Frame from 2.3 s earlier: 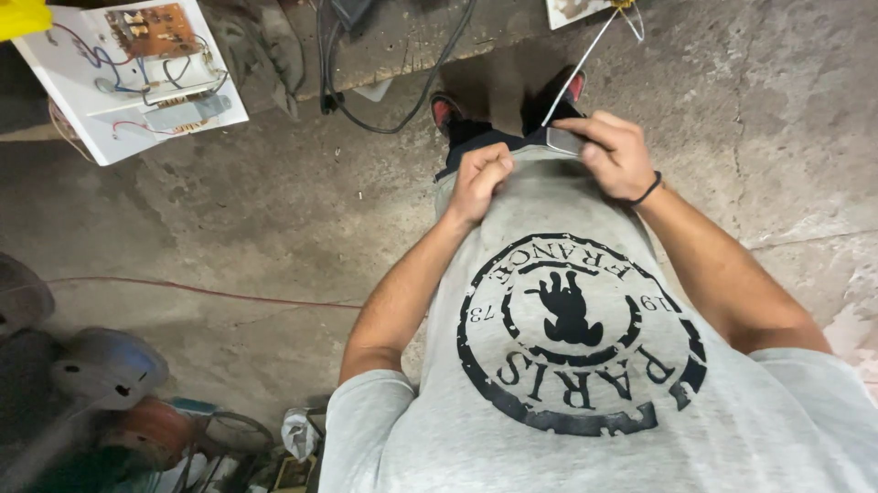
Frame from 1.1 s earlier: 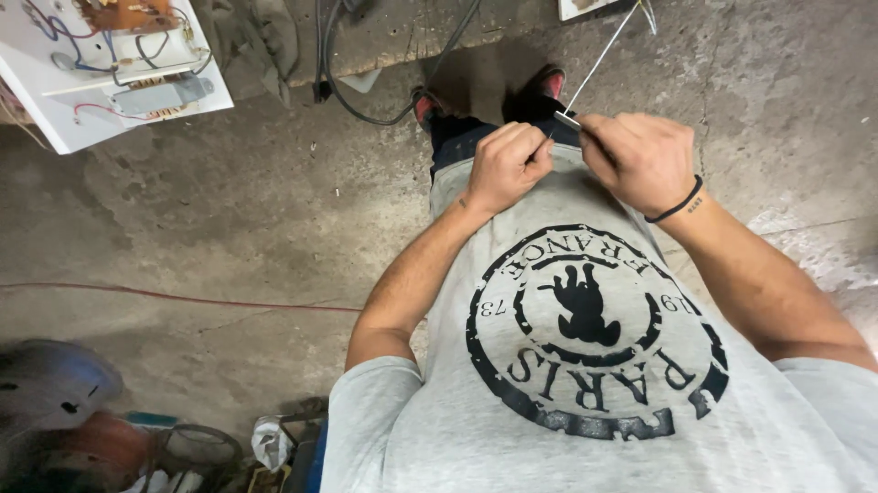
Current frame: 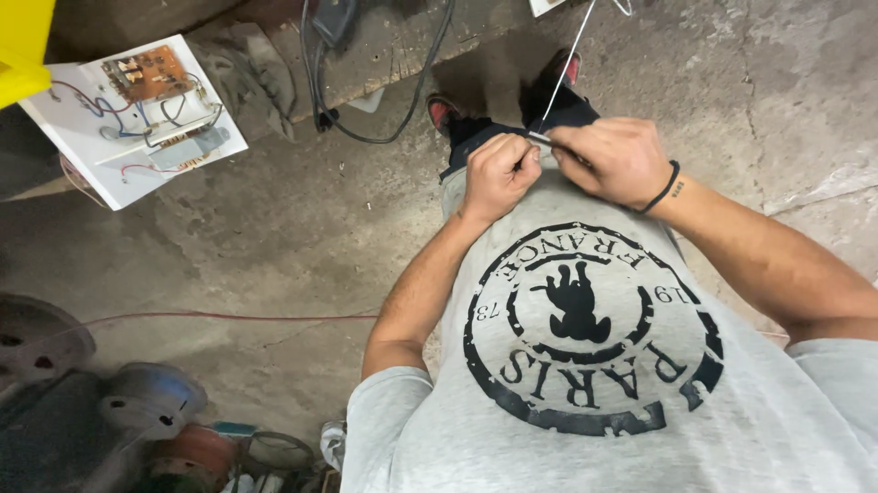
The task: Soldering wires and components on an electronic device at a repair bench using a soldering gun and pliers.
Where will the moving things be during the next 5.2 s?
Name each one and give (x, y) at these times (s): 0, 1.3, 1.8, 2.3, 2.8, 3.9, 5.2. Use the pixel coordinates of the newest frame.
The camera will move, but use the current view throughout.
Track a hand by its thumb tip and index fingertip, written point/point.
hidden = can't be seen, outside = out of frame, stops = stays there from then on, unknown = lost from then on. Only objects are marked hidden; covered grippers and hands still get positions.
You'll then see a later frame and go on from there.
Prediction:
red and black pliers: hidden outside outside (558, 125) (542, 137) (525, 134) (558, 139)
white insulated wire: (568, 66) (572, 28) (562, 49) (560, 45) (558, 46) (558, 49) (548, 52)
left hand: (537, 147)/(525, 164) (535, 122)/(536, 108) (521, 128)/(522, 117) (509, 129)/(512, 115) (499, 134)/(505, 128) (497, 134)/(502, 130) (375, 73)/(376, 71)

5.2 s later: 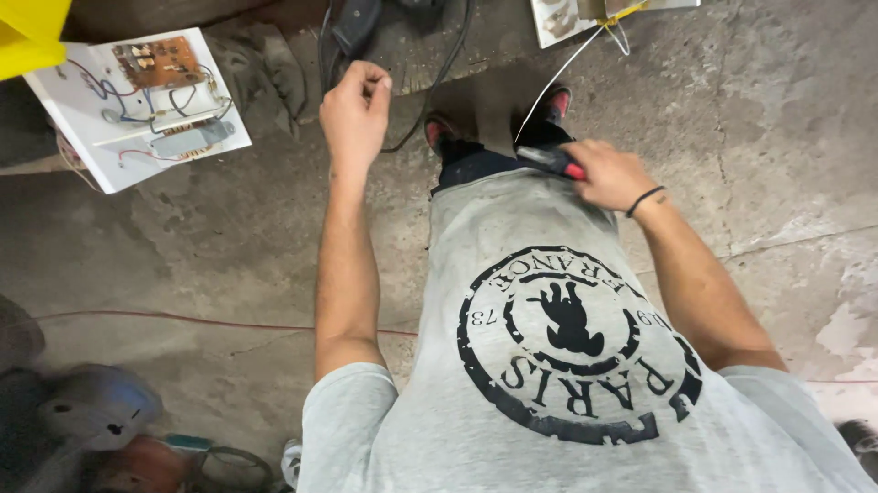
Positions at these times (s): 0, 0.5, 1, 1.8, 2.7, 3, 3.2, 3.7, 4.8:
red and black pliers: (554, 163) outside outside hidden hidden hidden hidden hidden hidden
white insulated wire: (553, 79) (553, 79) (559, 58) (513, 47) (544, 32) (544, 35) (549, 35) (557, 35) (556, 38)
left hand: (389, 83)/(389, 82) (480, 77)/(483, 65) (532, 90)/(535, 86) (508, 31)/(506, 20) outside/(525, 10) outside/(524, 14) outside/(522, 17) (524, 5)/(525, 15) (516, 5)/(522, 15)
right hand: (578, 178)/(563, 147) outside (661, 78)/(654, 69) (533, 57)/(537, 78) (553, 21)/(560, 30) (556, 29)/(564, 40) (552, 34)/(554, 44) (545, 29)/(550, 30) (553, 27)/(556, 19)

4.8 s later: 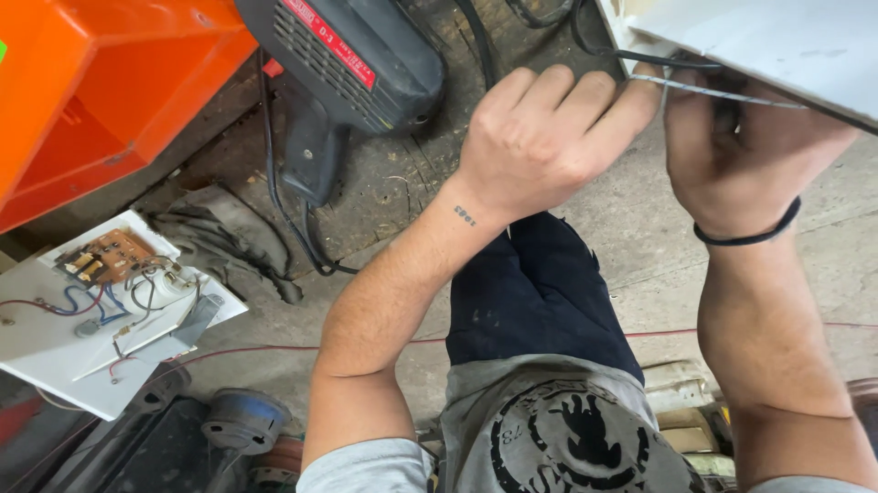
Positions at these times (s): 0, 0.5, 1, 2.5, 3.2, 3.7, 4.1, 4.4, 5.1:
black soldering gun: (343, 66) (343, 66) (343, 66) (343, 66) (343, 66) (343, 66) (343, 66) (343, 66) (357, 23)
white insulated wire: (713, 93) (714, 93) (714, 89) (701, 95) (704, 99) (712, 97) (734, 101) (734, 101) hidden
left hand: (624, 77)/(637, 84) (626, 71)/(637, 81) (629, 73)/(637, 83) (586, 92)/(622, 64) (580, 99)/(617, 80) (592, 103)/(620, 82) (566, 130)/(647, 103) (408, 182)/(370, 137) (368, 131)/(282, 57)
right hand: (697, 62)/(704, 44) (699, 73)/(709, 44) (676, 85)/(696, 86) (647, 111)/(672, 51) (635, 75)/(655, 12) (649, 98)/(691, 57) (677, 153)/(692, 127) (602, 248)/(591, 242) (629, 335)/(620, 318)

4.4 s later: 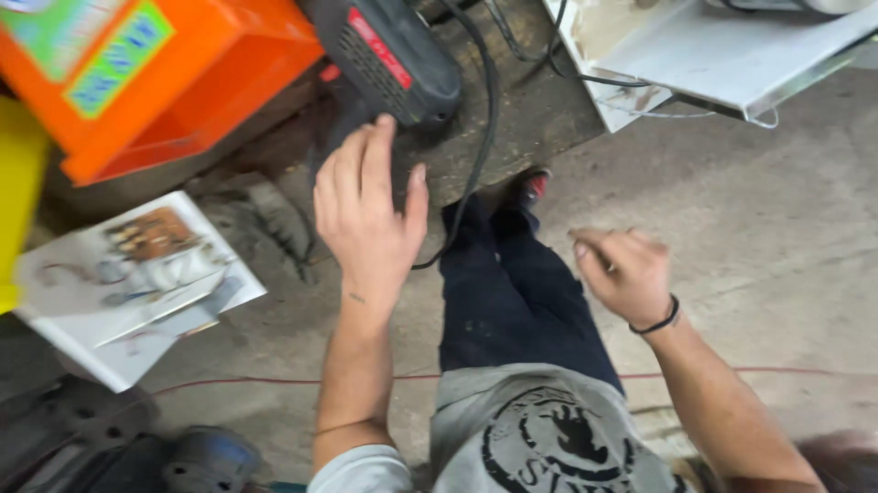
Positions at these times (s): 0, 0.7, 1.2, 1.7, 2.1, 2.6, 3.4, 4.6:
black soldering gun: (388, 62) (398, 57) (560, 316) outside outside (681, 475) (872, 468) outside
white spool of solder wire: hidden outside outside outside outside outside outside (553, 228)
left hand: (432, 163)/(408, 126) (397, 135)/(339, 73) (540, 380)/(497, 316) outside/(670, 484) outside (547, 425)/(581, 400) outside (601, 263)/(594, 191)
right hand: (582, 244)/(573, 240) (606, 329)/(598, 314) (578, 375)/(578, 328) (612, 492)/(622, 423) (709, 448)/(744, 399) (601, 453)/(604, 402) (750, 437)/(781, 383) outside

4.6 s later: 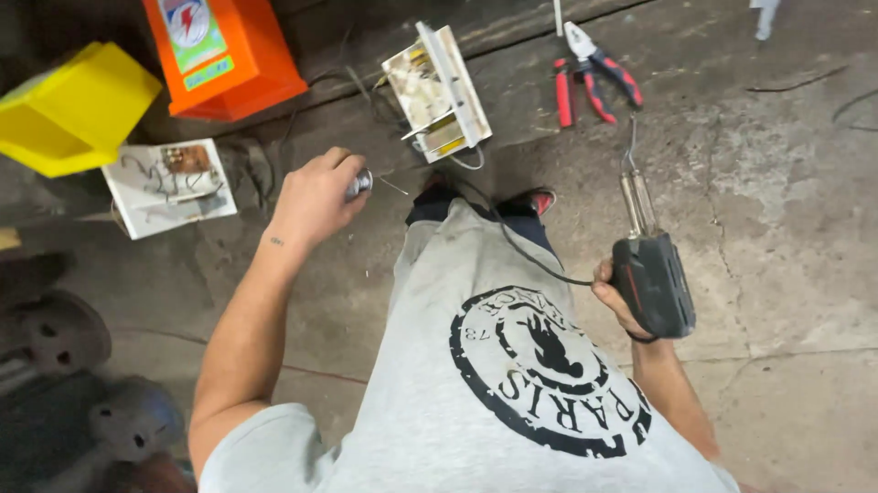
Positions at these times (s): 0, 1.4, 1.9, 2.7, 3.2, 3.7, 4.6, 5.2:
black soldering gun: (650, 283) (470, 301) (514, 268) (517, 253) stops
white spool of solder wire: (359, 182) (412, 168) (418, 153) stops
left hand: (371, 199)/(370, 166) (395, 157)/(396, 158) (403, 150)/(403, 154) (406, 147)/(403, 151) (406, 148)/(403, 152) (392, 143)/(404, 149) stops
right hand: (590, 287)/(594, 276) (433, 311)/(438, 295) (485, 295)/(483, 276) (487, 282)/(485, 263) stops

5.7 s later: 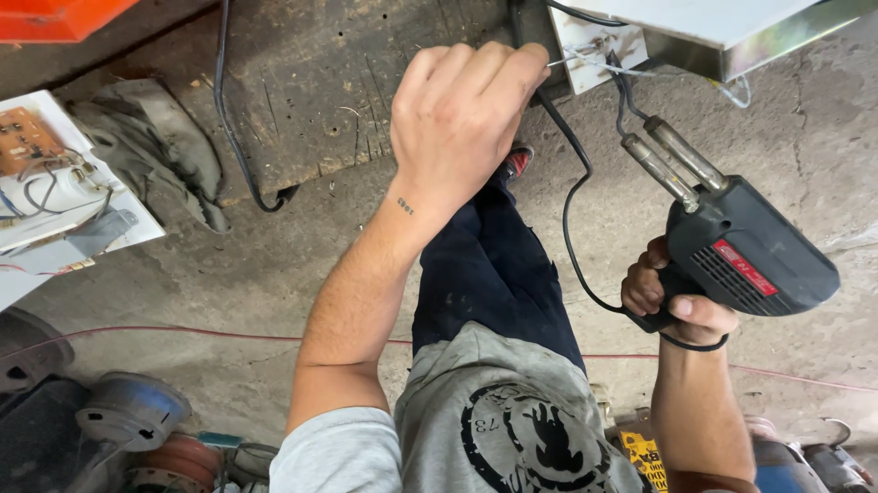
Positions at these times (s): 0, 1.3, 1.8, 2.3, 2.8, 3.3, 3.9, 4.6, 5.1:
left hand: (528, 50)/(530, 68) (488, 58)/(525, 73) (535, 52)/(525, 78) (534, 49)/(526, 76) (519, 52)/(531, 71) (522, 50)/(531, 75) (526, 49)/(530, 72) (516, 52)/(532, 69) (518, 52)/(535, 67)

